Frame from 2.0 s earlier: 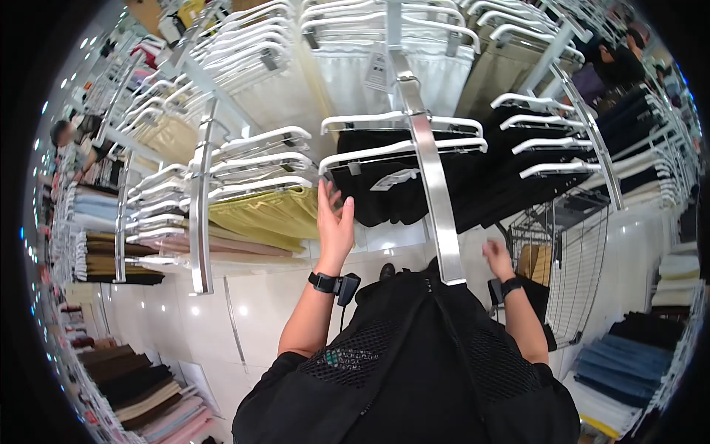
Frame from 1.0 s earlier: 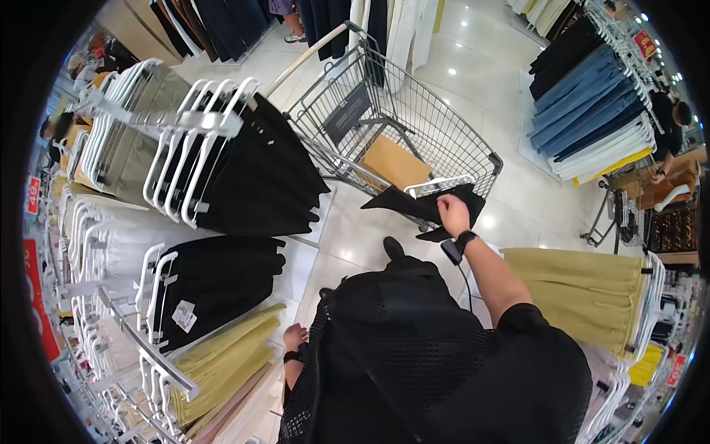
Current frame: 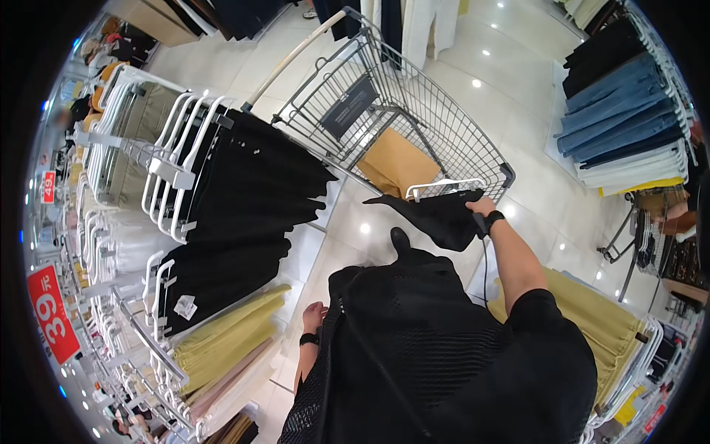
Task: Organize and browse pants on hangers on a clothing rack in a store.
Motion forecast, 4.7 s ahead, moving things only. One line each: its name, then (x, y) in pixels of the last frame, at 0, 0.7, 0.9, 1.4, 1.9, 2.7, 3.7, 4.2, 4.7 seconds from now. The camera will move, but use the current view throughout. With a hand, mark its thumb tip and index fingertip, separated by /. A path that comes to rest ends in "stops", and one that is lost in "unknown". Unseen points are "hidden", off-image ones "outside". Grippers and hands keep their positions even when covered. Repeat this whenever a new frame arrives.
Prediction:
black shorts on white hanger: (440, 219) (442, 218) (429, 221) (433, 215) (387, 277) (321, 341) (228, 373) (211, 384) (207, 370)
left hand: (319, 303)/(321, 302) (303, 291)/(304, 291) (300, 288)/(300, 287) (318, 295)/(319, 294) (335, 251)/(330, 244) (296, 293)/(302, 285) (220, 344)/(216, 334) (215, 360)/(200, 355) (201, 356)/(190, 351)
right hand: (465, 205)/(475, 205) (488, 175)/(489, 176) (461, 183)/(458, 190) (461, 167)/(451, 161) (421, 286)/(402, 289) (334, 407)/(314, 403) (225, 357)/(219, 344) (214, 357)/(211, 345) (210, 327)/(224, 324)

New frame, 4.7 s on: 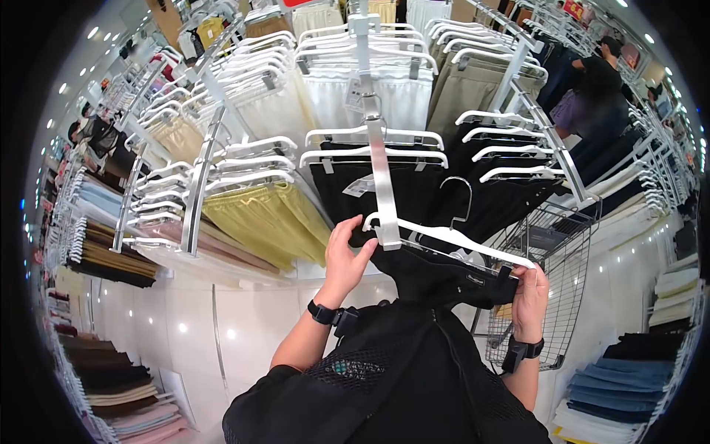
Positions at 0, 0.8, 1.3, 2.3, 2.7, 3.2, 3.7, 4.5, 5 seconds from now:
black shorts on white hanger: (444, 275) (414, 276) (423, 276) (418, 241) (390, 211) (364, 206) (366, 221) (370, 258) (387, 239)
left hand: (374, 241)/(363, 222) (366, 244)/(361, 243) (375, 248)/(368, 245) (341, 253)/(331, 243) (325, 209)/(320, 201) (314, 209)/(311, 201) (329, 238)/(328, 233) (331, 304)/(321, 301) (352, 315)/(343, 311)
right hand: (533, 267)/(515, 273) (510, 269)/(495, 270) (510, 267)/(496, 271) (486, 186)/(472, 194) (485, 178)/(472, 177) (455, 188)/(445, 184) (415, 227)/(415, 227) (407, 261)/(403, 252) (424, 252)/(420, 220)

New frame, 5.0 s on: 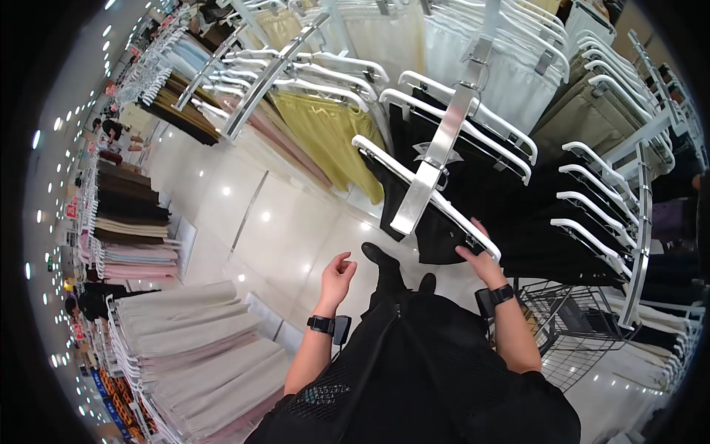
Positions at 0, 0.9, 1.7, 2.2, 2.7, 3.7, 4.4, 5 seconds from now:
black shorts on white hanger: (427, 216) (430, 193) (425, 187) (431, 187) (435, 188) (444, 189) stops
left hand: (355, 265)/(351, 256) (438, 213)/(436, 202) (439, 208)/(436, 202) (437, 207)/(435, 207) (436, 197)/(439, 195) (430, 203)/(434, 201) (440, 224)/(428, 220) (354, 254)/(354, 231)
right hand: (456, 252)/(472, 219) (489, 211)/(486, 199) (490, 205)/(487, 193) (491, 207)/(486, 194) (492, 214)/(490, 200) (467, 281)/(470, 274) (422, 375)/(420, 375) (430, 361)/(426, 362)

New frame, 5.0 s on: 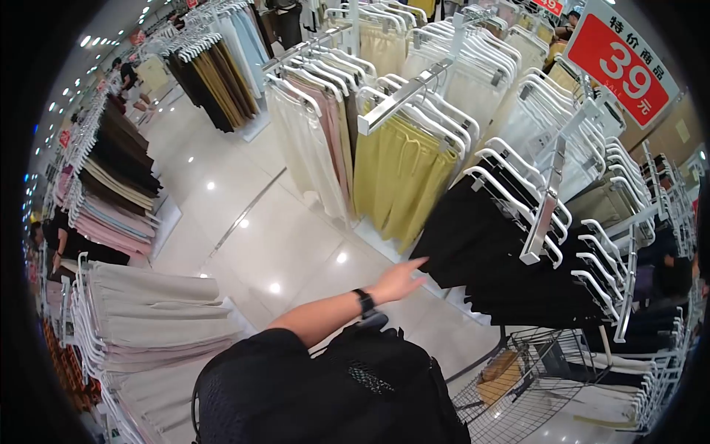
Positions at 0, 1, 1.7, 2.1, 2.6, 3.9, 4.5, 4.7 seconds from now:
light gray shorts on white hanger: (155, 289) (155, 289) (156, 307) (156, 310) (139, 308) (160, 308) (152, 304) (141, 305)
left hand: (425, 279)/(424, 258) (288, 376)/(289, 383) (150, 332)/(151, 339) (169, 319)/(169, 326) (119, 322)/(120, 325) (120, 337)/(122, 341) (128, 327)/(131, 332) (124, 331)/(128, 338)
right hand: (439, 390)/(436, 391) (415, 307)/(415, 307) (301, 262)/(304, 264) (279, 226)/(283, 225) (226, 218)/(230, 219) (139, 290)/(138, 296) (104, 274)/(104, 277) (76, 259)/(77, 264)

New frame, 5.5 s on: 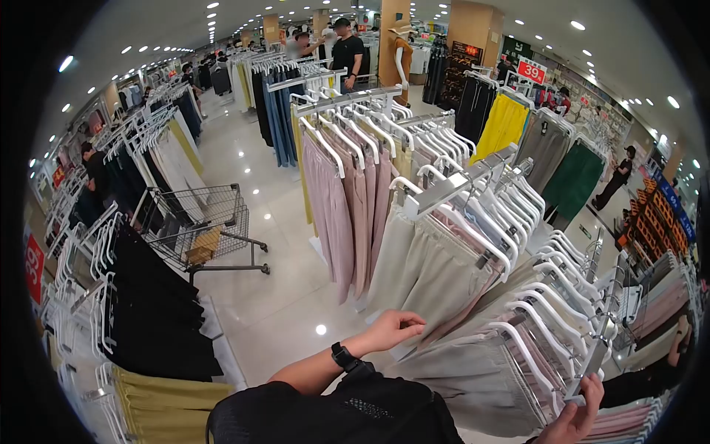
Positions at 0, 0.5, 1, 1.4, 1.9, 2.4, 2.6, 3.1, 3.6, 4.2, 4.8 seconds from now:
light gray shorts on white hanger: (488, 383) (495, 371) (517, 377) (515, 379) (514, 378) (497, 404) (496, 406) (499, 402) (496, 404) (505, 397) (505, 390)
left hand: (422, 330)/(423, 325) (439, 317)/(443, 311) (477, 370)/(498, 359) (448, 394)/(483, 397) (491, 372)/(495, 395) (512, 417)/(522, 411) (505, 421)/(516, 414) (516, 409)/(516, 410) (522, 397)/(509, 410) (533, 393)/(532, 401) (534, 376)/(535, 388)
right hand: (578, 396)/(589, 383) (574, 390)/(589, 379) (574, 394)/(588, 388) (579, 390)/(582, 383) (576, 386)/(580, 380) (574, 391)/(573, 390) (573, 389)/(570, 392) (572, 385)/(568, 395) stops

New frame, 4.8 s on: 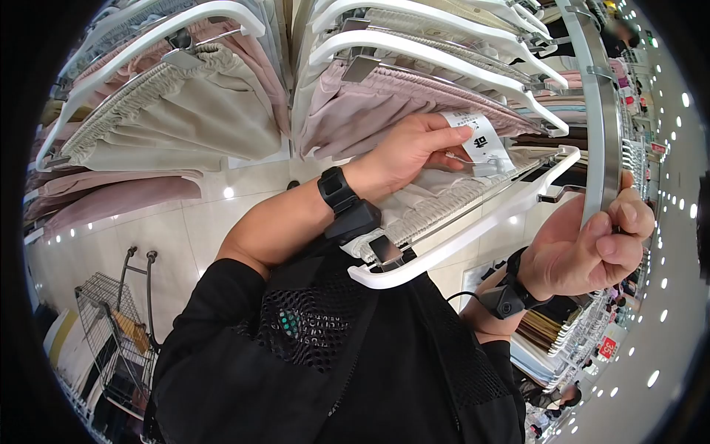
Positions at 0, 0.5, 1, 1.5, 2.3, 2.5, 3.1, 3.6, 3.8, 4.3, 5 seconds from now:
light gray shorts on white hanger: (444, 204) (442, 203) (442, 208) (444, 210) (449, 207) (449, 207) (447, 205) (447, 205) (447, 204) (446, 204) (507, 184)
left hand: (464, 128)/(476, 138) (457, 144)/(465, 149) (451, 152)/(459, 157) (449, 165)/(450, 160) (439, 159)/(448, 162) (438, 158)/(447, 163) (437, 156)/(445, 162) (438, 157)/(443, 165) (437, 157)/(442, 167) (402, 138)/(409, 159) (270, 98)/(290, 90)
right hand: (593, 210)/(592, 245) (594, 214)/(592, 245) (594, 208)/(591, 242) (595, 207)/(595, 239) (600, 208)/(598, 238) (598, 208)/(596, 237) (598, 208)/(597, 237) (597, 206)/(595, 235) (599, 209)/(596, 236) (594, 204)/(592, 238) (567, 195)/(668, 204)

